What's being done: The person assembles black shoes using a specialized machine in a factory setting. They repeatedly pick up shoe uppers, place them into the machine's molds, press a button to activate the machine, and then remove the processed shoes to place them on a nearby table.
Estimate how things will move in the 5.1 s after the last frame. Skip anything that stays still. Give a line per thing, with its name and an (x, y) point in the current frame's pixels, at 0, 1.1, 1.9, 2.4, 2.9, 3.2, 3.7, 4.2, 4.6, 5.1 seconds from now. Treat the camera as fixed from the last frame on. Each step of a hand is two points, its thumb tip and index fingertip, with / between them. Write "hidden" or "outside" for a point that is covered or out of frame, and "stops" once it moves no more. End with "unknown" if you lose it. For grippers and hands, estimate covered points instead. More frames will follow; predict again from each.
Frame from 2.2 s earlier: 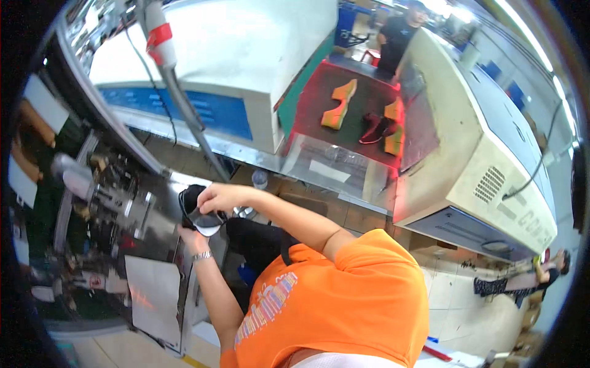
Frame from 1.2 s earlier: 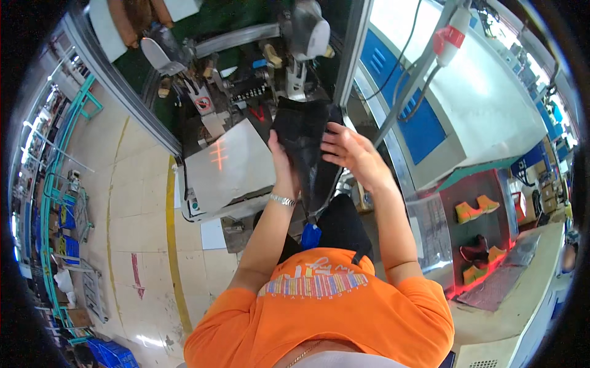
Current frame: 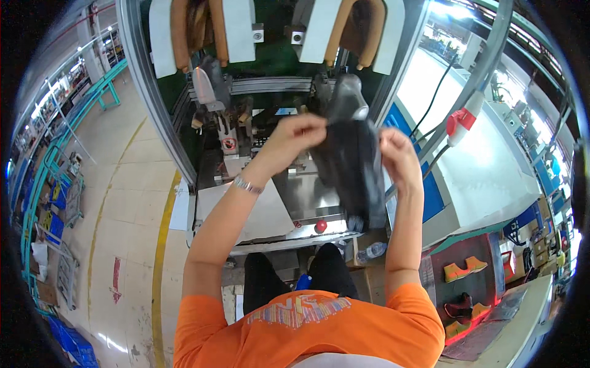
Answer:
black leather boot upper: (352, 170) (341, 113) (348, 106) (347, 108) (345, 109) (346, 108) (346, 107) (345, 108) (345, 98) (345, 98)
left hand: (322, 133)/(325, 129) (316, 92)/(312, 86) (352, 174)/(362, 144) (347, 178)/(359, 148) (353, 174)/(359, 143) (356, 174)/(358, 141) (350, 171)/(361, 143) (348, 171)/(359, 145) (332, 219)/(341, 206) (335, 261)/(343, 254)
right hand: (377, 144)/(375, 138) (358, 108)/(351, 108) (326, 156)/(322, 155) (319, 155)/(317, 153) (318, 152)/(317, 145) (322, 151)/(321, 143) (319, 152)/(318, 145) (318, 150)/(318, 143) (353, 209)/(363, 198) (353, 219)/(366, 214)

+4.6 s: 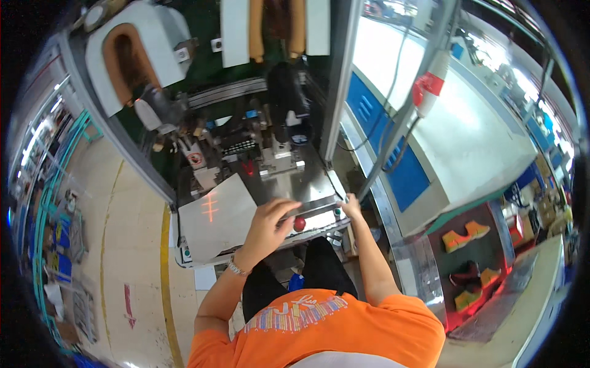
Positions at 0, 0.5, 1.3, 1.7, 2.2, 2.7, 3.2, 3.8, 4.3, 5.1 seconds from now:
black leather boot upper: (466, 277) (466, 277) (466, 277) (467, 267) (376, 212) (266, 216) (209, 238) (171, 152) (171, 122) (178, 115)
left hand: (298, 218)/(305, 203) (317, 259)/(325, 250) (325, 250)/(331, 245) (378, 257)/(381, 251) (362, 219)/(357, 195) (240, 250)/(228, 217) (195, 202)/(207, 188) (150, 140)/(154, 137) (156, 112)/(159, 109) (156, 108)/(160, 99)
right hand: (339, 199)/(348, 187) (341, 210)/(354, 203) (450, 264)/(455, 267) (470, 269)/(471, 266) (410, 265)/(405, 253) (292, 180)/(280, 191) (212, 186)/(213, 188) (194, 115)/(193, 112) (189, 92)/(188, 89) (191, 83)/(195, 82)

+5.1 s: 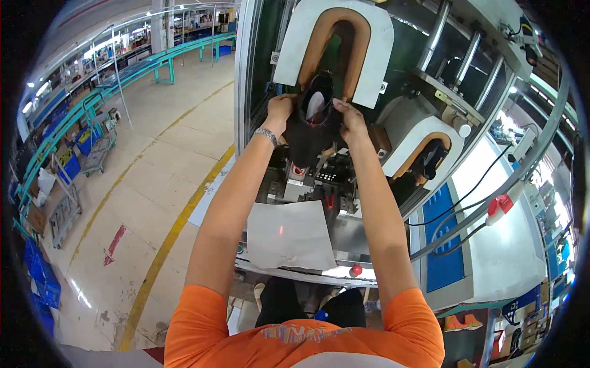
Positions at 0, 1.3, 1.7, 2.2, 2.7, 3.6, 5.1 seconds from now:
black leather boot upper: (312, 124) (312, 111) (314, 109) (315, 111) (313, 120) stops
left hand: (288, 102)/(296, 96) (301, 160)/(314, 143) (294, 161)/(309, 144) (295, 162)/(307, 145) (240, 205)/(233, 185) (223, 243)/(214, 241) (366, 229)/(372, 211)
right hand: (334, 102)/(334, 103) (306, 158)/(304, 158) (306, 159)/(305, 159) (308, 161)/(305, 160) (313, 182)/(310, 179) (393, 237)/(387, 245) (447, 196)/(452, 186)

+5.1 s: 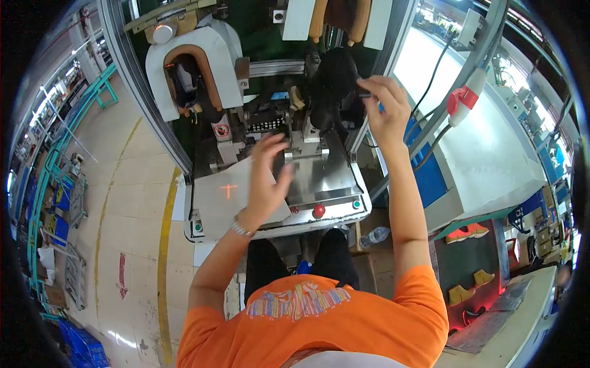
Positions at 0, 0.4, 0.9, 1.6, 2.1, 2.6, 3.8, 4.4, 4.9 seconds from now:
black leather boot upper: (334, 85) (343, 175) (376, 255) (478, 251) stops
left hand: (285, 166)/(280, 145) (363, 203)/(346, 178) (371, 250)/(373, 258) (325, 237)/(331, 236) (313, 237)/(316, 239) (315, 253)/(315, 260) (322, 291)/(326, 287) (329, 292)/(332, 291) (328, 275)/(330, 276)
right hand: (368, 99)/(366, 85) (392, 176)/(415, 139) (383, 273)/(387, 264) (432, 257)/(433, 257) (380, 221)/(377, 225) (359, 192)/(360, 190) (360, 194)/(363, 191) (362, 194)/(364, 192) (366, 195)/(371, 189)

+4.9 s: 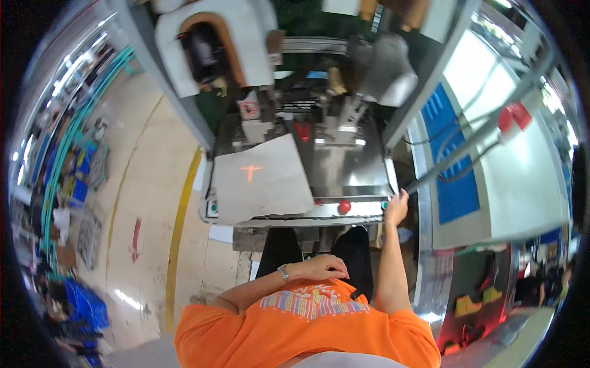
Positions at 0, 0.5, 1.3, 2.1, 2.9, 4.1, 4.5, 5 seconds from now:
black leather boot upper: (205, 53) (205, 53) (205, 53) (205, 53) (216, 62) (387, 250) (478, 269) (477, 263)
left hand: (344, 277)/(345, 278) (337, 283)/(337, 281) (336, 283)/(336, 280) (326, 273)/(329, 268) (281, 259)/(284, 253) (392, 253)/(397, 236) (395, 257)/(400, 249) (335, 247)/(337, 242)
right hand: (397, 196)/(402, 190) (401, 192)/(404, 190) (405, 196)/(408, 191) (348, 169)/(351, 183) (204, 30)/(200, 23) (418, 257)/(418, 252) (492, 284)/(495, 286) (451, 298)/(454, 302)

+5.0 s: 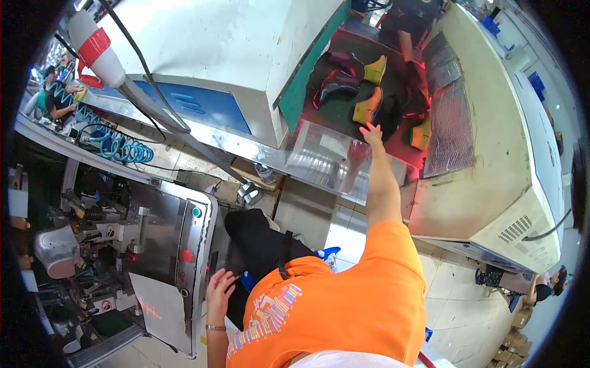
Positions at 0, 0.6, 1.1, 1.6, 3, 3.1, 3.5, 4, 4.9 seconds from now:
black leather boot upper: (388, 116) (385, 105) (253, 185) (137, 289) (85, 206) (83, 214) (63, 219) (64, 228) (69, 226)
left hand: (224, 277)/(223, 268) (232, 280)/(232, 271) (246, 239)/(259, 198) (155, 289)/(140, 276) (52, 241)/(51, 239) (56, 249)/(52, 249) (90, 283)/(65, 275) (117, 266)/(87, 258) (119, 264)/(94, 254)
right hand: (364, 126)/(371, 123) (368, 114)/(381, 109) (391, 201)/(368, 163) (159, 257)/(150, 239) (58, 196)/(59, 197) (73, 204)/(75, 206) (105, 226)/(102, 238) (108, 214)/(105, 224) (109, 209)/(107, 216)

